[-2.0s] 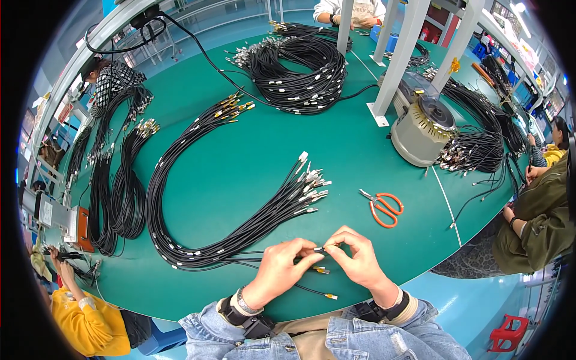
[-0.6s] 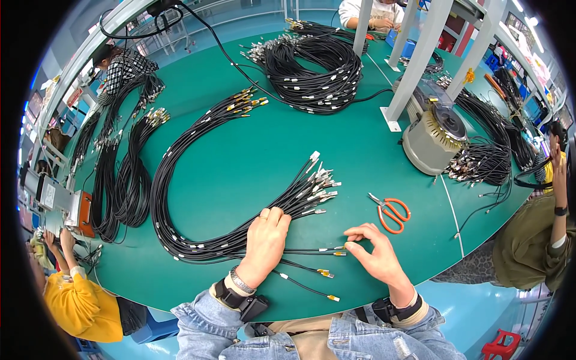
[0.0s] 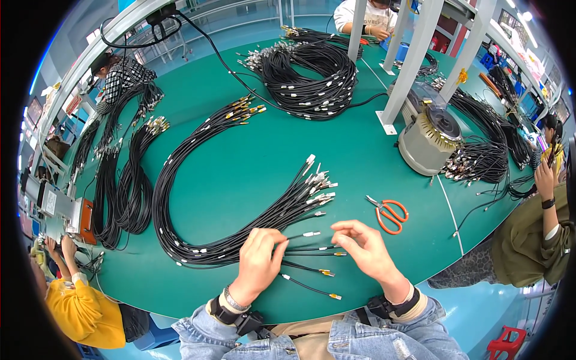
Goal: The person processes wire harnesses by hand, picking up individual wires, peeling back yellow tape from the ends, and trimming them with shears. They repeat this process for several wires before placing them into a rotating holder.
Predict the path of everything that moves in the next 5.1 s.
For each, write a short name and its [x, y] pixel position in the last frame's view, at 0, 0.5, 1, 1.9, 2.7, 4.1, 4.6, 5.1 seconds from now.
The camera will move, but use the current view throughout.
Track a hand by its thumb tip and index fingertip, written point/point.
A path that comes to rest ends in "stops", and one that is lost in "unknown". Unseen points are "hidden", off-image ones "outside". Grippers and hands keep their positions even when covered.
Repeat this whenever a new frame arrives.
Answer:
black cable with metal connector: [302, 235] [313, 251] [314, 251] [300, 244] [295, 240] [296, 244] stops
piece of yellow tape: hidden hidden hidden [457, 141] [319, 238] [300, 241] stops
left hand: [284, 243]/[282, 243] [308, 256]/[304, 249] [314, 255]/[312, 251] [296, 248]/[296, 246] [294, 246]/[289, 244] [294, 248]/[289, 250] [293, 248]/[291, 251] [291, 248]/[296, 238]
right hand: [338, 240]/[334, 232] [322, 249]/[322, 241] [323, 248]/[321, 239] [461, 137]/[458, 141] [320, 244]/[321, 245] [301, 247]/[301, 247] stops

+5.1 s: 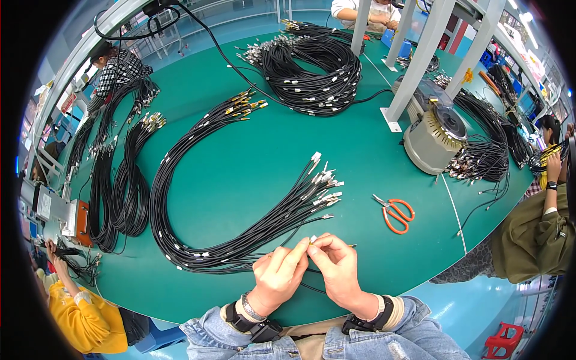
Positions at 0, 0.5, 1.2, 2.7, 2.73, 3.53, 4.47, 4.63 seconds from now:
black cable with metal connector: [308, 244] [306, 243] [305, 244] [305, 248] [305, 248] [305, 256] [315, 254] [320, 256]
piece of yellow tape: [311, 243] [309, 246] [309, 245] [309, 245] [309, 246] [308, 254] [318, 253] [323, 255]
left hand: [299, 249]/[304, 240] [298, 249]/[301, 239] [300, 249]/[301, 242] [301, 250]/[300, 249] [302, 250]/[300, 249] [299, 253]/[306, 262] [313, 258]/[312, 255] [318, 261]/[317, 256]
right hand: [309, 250]/[309, 249] [311, 253]/[309, 242] [312, 253]/[312, 253] [311, 251]/[311, 250] [311, 252]/[311, 250] [311, 253]/[310, 249] [323, 253]/[316, 248] [329, 252]/[322, 249]

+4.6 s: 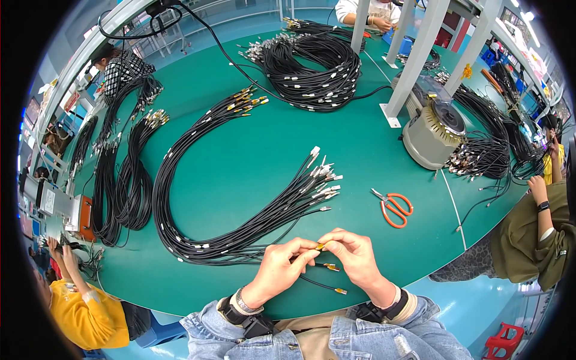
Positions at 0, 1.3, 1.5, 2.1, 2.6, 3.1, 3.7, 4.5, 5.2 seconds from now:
black cable with metal connector: [317, 247] [334, 248] [334, 248] [334, 248] [334, 248] [334, 248] [334, 248] hidden hidden
black cable with metal connector: hidden [319, 212] [314, 220] [318, 222] [313, 219] [314, 225] [315, 230] [320, 229] [312, 237]
piece of yellow tape: [320, 247] [344, 248] [344, 248] [344, 248] [344, 248] [344, 248] hidden hidden hidden
piece of yellow tape: hidden hidden hidden [462, 136] [406, 183] [325, 229] [319, 228] [323, 228] [317, 233]
left hand: [315, 253]/[315, 248] [306, 218]/[305, 215] [305, 225]/[303, 221] [311, 226]/[312, 222] [309, 225]/[307, 221] [309, 233]/[310, 226] [310, 238]/[311, 230] stops
right hand: [326, 244]/[319, 241] [370, 223]/[365, 221] [434, 175]/[430, 172] [464, 134]/[462, 139] [415, 181]/[411, 185] [327, 235]/[327, 236] [321, 234]/[320, 233] [322, 235]/[323, 235] [320, 239]/[320, 235]

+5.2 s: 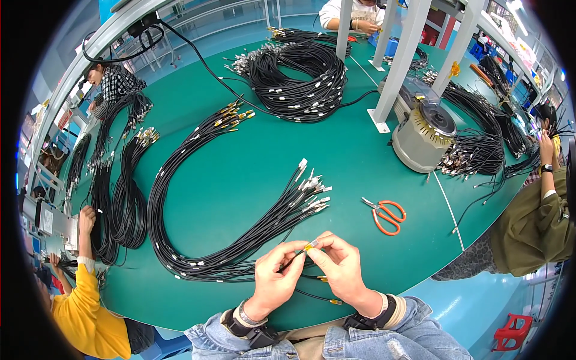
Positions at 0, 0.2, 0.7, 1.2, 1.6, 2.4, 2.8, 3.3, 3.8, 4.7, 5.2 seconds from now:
black cable with metal connector: [302, 251] [300, 252] [299, 245] [299, 246] [302, 249] [303, 254] [302, 255] [308, 255] [306, 256] [311, 258] [336, 262]
piece of yellow tape: [307, 247] [306, 248] [303, 243] [304, 243] [306, 246] [307, 251] [306, 251] [311, 253] [310, 253] [317, 254] [342, 261]
left hand: [303, 256]/[303, 243] [301, 258]/[301, 246] [299, 251]/[295, 245] [299, 250]/[295, 248] [299, 252]/[298, 254] [297, 254]/[306, 263] [296, 253]/[304, 266] [308, 258]/[311, 259] [304, 260]/[308, 261] [310, 264]/[310, 264] [300, 254]/[299, 247]
right hand: [310, 253]/[310, 249] [309, 253]/[309, 249] [308, 252]/[306, 243] [309, 251]/[309, 246] [310, 251]/[309, 249] [309, 252]/[307, 250] [311, 253]/[305, 249] [314, 253]/[308, 248] [316, 251]/[308, 245] [318, 258]/[310, 252] [458, 148]/[454, 149]

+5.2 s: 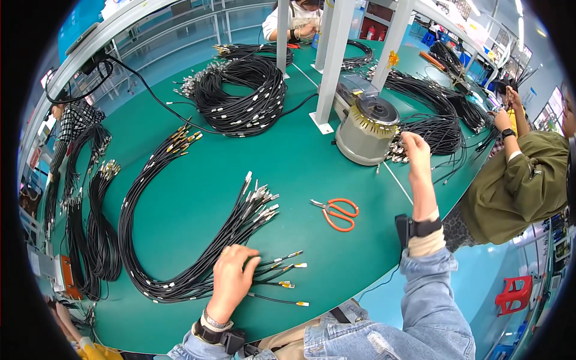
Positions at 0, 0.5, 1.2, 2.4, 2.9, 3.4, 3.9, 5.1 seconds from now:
black cable with metal connector: hidden hidden [269, 217] [266, 248] [266, 248] [275, 246] [276, 256] [271, 263]
piece of yellow tape: hidden [397, 126] [285, 217] [282, 235] [283, 239] [281, 241] [282, 239] [272, 261]
left hand: [259, 262]/[257, 256] [248, 251]/[245, 244] [248, 242]/[248, 236] [228, 290]/[224, 268] [242, 279]/[239, 263] [280, 257]/[279, 251] [273, 262]/[272, 260] [267, 266]/[269, 270]
right hand: [403, 136]/[399, 137] [402, 122]/[401, 127] [293, 215]/[292, 220] [287, 234]/[288, 239] [288, 241]/[289, 245] [288, 237]/[286, 240] [290, 240]/[286, 244] [273, 266]/[275, 264]

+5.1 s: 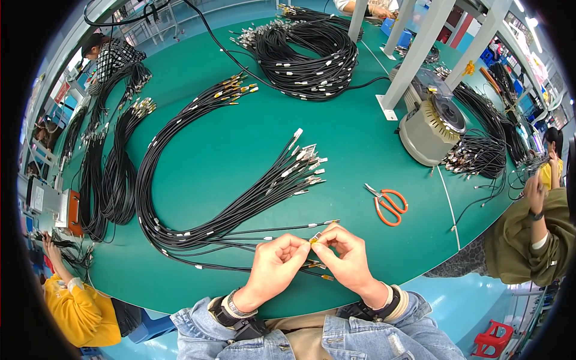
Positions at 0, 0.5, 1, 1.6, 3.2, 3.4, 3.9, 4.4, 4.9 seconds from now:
left hand: [307, 247]/[307, 250] [306, 247]/[307, 250] [310, 249]/[309, 252] [301, 241]/[304, 253] [306, 245]/[304, 243] [306, 246]/[304, 244] [306, 248]/[305, 248] [305, 252]/[308, 256] [302, 251]/[309, 266]

